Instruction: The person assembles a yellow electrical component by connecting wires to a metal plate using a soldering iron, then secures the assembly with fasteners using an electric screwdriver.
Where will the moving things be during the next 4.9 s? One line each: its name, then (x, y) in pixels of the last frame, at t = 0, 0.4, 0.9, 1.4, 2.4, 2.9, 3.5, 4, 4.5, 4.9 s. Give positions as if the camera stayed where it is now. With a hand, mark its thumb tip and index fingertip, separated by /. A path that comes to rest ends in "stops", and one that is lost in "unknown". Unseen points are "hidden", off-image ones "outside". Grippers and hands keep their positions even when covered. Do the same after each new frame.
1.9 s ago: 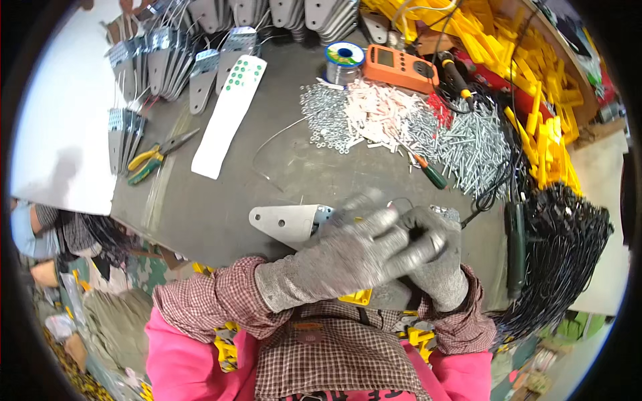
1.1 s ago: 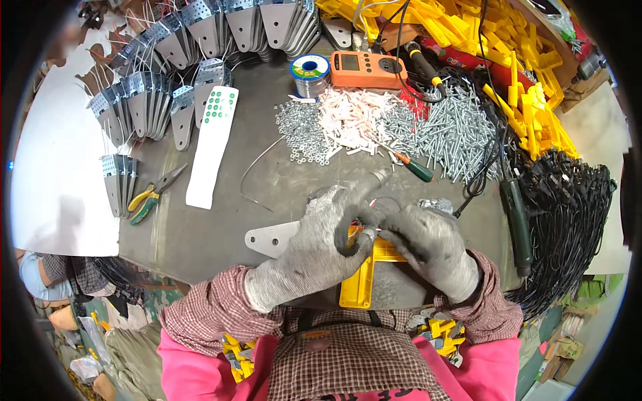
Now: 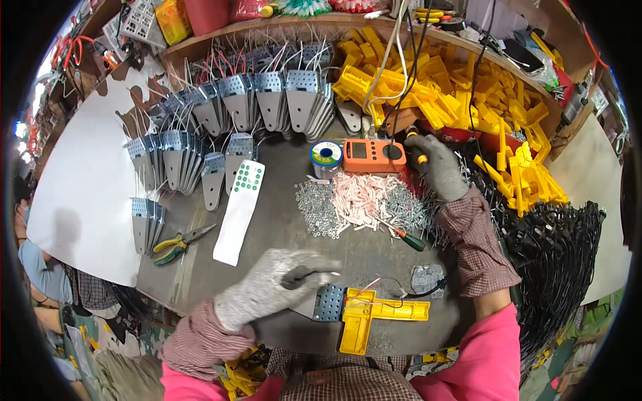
black and yellow soldering iron: (417, 148) (429, 211) (417, 220) (421, 219) (421, 234) (422, 234) (458, 178) (411, 143) stops
strand of solder wire: (322, 257) (343, 265) (355, 274) (360, 280) hidden hidden (254, 234) stops
black power cord: (433, 290) (433, 290) (433, 290) (433, 290) (433, 290) (433, 290) (433, 290) (433, 290) (461, 245) (453, 250)
left hand: (325, 283)/(332, 268) (347, 265)/(353, 258) (355, 277)/(363, 267) (366, 283)/(369, 276) (366, 303)/(378, 286) (303, 290)/(319, 277) (362, 313)/(365, 299) (379, 307)/(379, 281) (391, 290)/(394, 277) (365, 301)/(366, 287)
right hand: (420, 158)/(410, 142) (448, 184)/(434, 195) (431, 191)/(418, 204) (435, 191)/(421, 200) (433, 196)/(422, 208) (432, 199)/(422, 211) (451, 179)/(453, 164) (446, 196)/(440, 164) (412, 272)/(412, 264) (400, 291)/(394, 286)

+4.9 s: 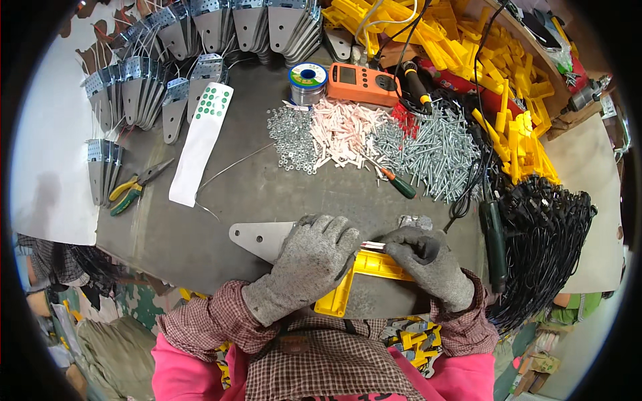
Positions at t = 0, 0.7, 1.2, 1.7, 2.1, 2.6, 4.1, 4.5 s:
grey metal heating plate: (265, 240) (265, 240) (253, 235) (258, 237) (262, 239) (231, 238) (231, 238) (246, 240)
yellow housing base half: (361, 265) (361, 265) (351, 250) (347, 233) (337, 233) hidden (358, 235) (341, 236)
small green and orange screwdriver: (397, 181) (397, 181) (396, 182) (422, 203) (394, 232) hidden (422, 142) (422, 142)
black power cord: (458, 209) (460, 209) (464, 198) (464, 198) (464, 198) (464, 198) (457, 192) (448, 196)
left hand: (350, 255)/(353, 239) (330, 269)/(341, 246) (323, 280)/(330, 255) (333, 276)/(338, 249) (331, 282)/(341, 257) (366, 225)/(366, 154) (338, 240)/(348, 212) (325, 273)/(330, 257)
right hand: (392, 248)/(385, 241) (381, 215)/(383, 216) (397, 196)/(405, 184) (404, 209)/(406, 202) (353, 237)/(362, 229) (344, 246)/(334, 224) (420, 241)/(419, 219) (408, 238)/(405, 224)

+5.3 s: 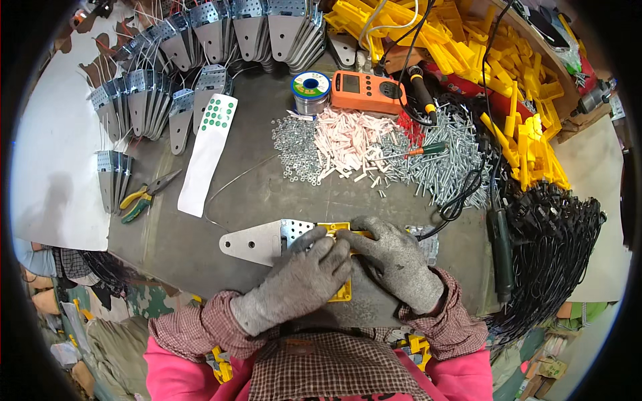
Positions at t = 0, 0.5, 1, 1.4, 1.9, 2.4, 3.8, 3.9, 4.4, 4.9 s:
grey metal heating plate: (264, 243) (268, 239) (264, 235) (275, 224) (277, 223) (279, 222) (278, 244) (277, 245) (275, 247) (273, 249)
yellow housing base half: (339, 235) (338, 234) (331, 238) (337, 237) (351, 233) (333, 239) (331, 255) (331, 255) (335, 266) (342, 261)
left hand: (339, 283)/(346, 262) (342, 304)/(339, 273) (337, 301)/(333, 269) (339, 293)/(335, 265) (328, 289)/(331, 263) (331, 296)/(332, 269) (328, 305)/(328, 281) (327, 307)/(328, 283) (322, 311)/(331, 294) (322, 304)/(332, 287)
right hand: (363, 255)/(346, 237) (360, 261)/(338, 232) (361, 257)/(327, 240) (508, 93)/(522, 82) (501, 107)/(505, 82) (549, 106)/(559, 102) (566, 130)/(556, 139) (560, 128)/(550, 137) (576, 125)/(566, 128) (564, 144)/(558, 145)

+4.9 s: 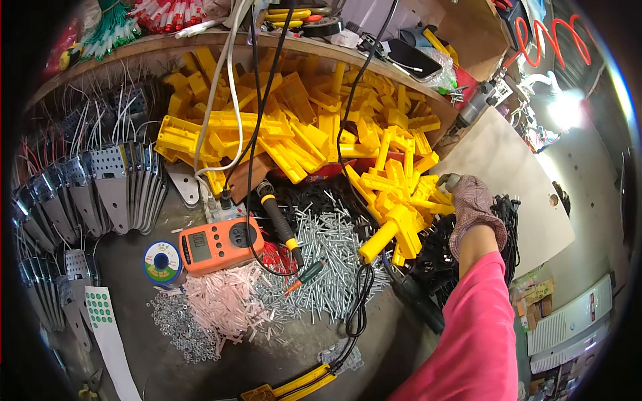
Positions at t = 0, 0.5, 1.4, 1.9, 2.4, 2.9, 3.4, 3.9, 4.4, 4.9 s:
grey metal heating plate: (218, 400) outside (214, 398) outside outside outside outside (235, 400) outside outside
left hand: outside outside outside outside outside (294, 356)/(279, 335) (264, 312)/(255, 298) (246, 307)/(242, 292) (270, 323)/(268, 312) (313, 337)/(309, 326)
right hand: (449, 165)/(443, 169) (469, 154)/(461, 158) (347, 359)/(346, 349) (297, 394)/(281, 378) (281, 354)/(285, 346) (312, 333)/(303, 319) (290, 302)/(289, 295) (306, 321)/(303, 315) (322, 324)/(321, 317) (334, 331)/(334, 323)

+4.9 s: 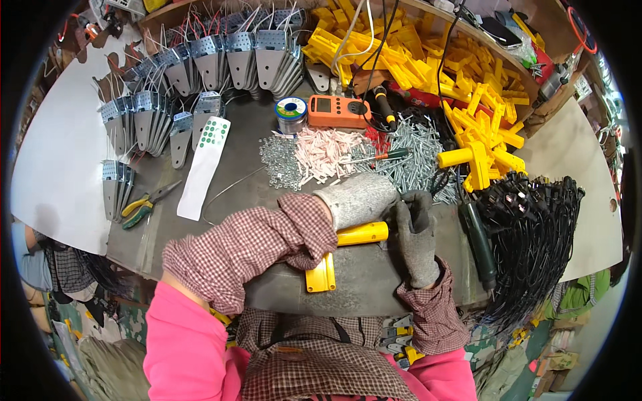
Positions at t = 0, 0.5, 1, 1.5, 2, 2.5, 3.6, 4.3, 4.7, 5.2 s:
grey metal heating plate: (267, 241) (259, 240) (249, 237) (268, 243) (288, 249) (257, 233) (283, 249) (294, 254) (300, 266) (300, 266)
yellow housing cover half: (335, 247) (322, 241) (320, 238) (322, 244) (322, 244) (325, 276) (323, 247) (327, 252) (337, 254) (337, 254)
left hand: (380, 211)/(380, 204) (296, 290)/(313, 278) (305, 280)/(320, 258) (362, 179)/(359, 170) (365, 211)/(365, 203) (362, 246)/(369, 231) (365, 183)/(367, 175) (304, 240)/(317, 217) (338, 238)/(348, 215) (363, 207)/(369, 193)
right hand: (399, 206)/(402, 200) (346, 282)/(345, 273) (367, 241)/(366, 226) (374, 181)/(372, 168) (387, 200)/(388, 195) (375, 252)/(374, 240) (367, 257)/(367, 230) (381, 248)/(384, 223) (417, 178)/(416, 171) (438, 176)/(437, 172)

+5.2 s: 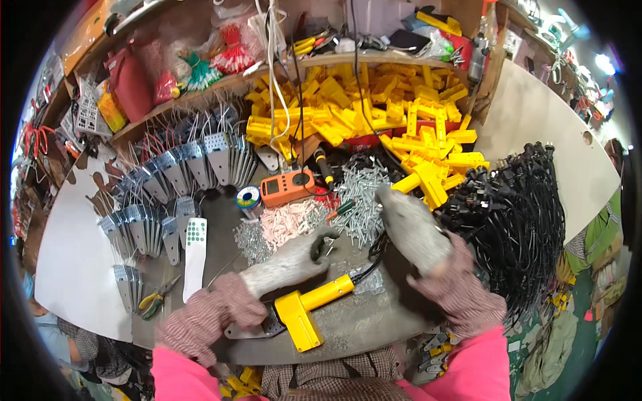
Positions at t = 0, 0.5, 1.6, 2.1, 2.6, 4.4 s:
grey metal heating plate: (255, 327) (247, 321) hidden (229, 305) stops
yellow housing cover half: (303, 309) (301, 311) (305, 304) (312, 300) (309, 328) (312, 334)
dark green electric screwdriver: (456, 254) (456, 254) (456, 254) (453, 232) (399, 225) (398, 242)
left hand: (330, 260)/(334, 246) (311, 289)/(322, 269) (317, 320)/(309, 285) (320, 305)/(316, 282) (339, 301)/(346, 268) (346, 294)/(339, 271)
right hand: (388, 211)/(387, 208) (371, 318)/(359, 309) (340, 300)/(329, 288) (453, 249)/(454, 230) (441, 223)/(391, 199) (426, 232)/(374, 231)

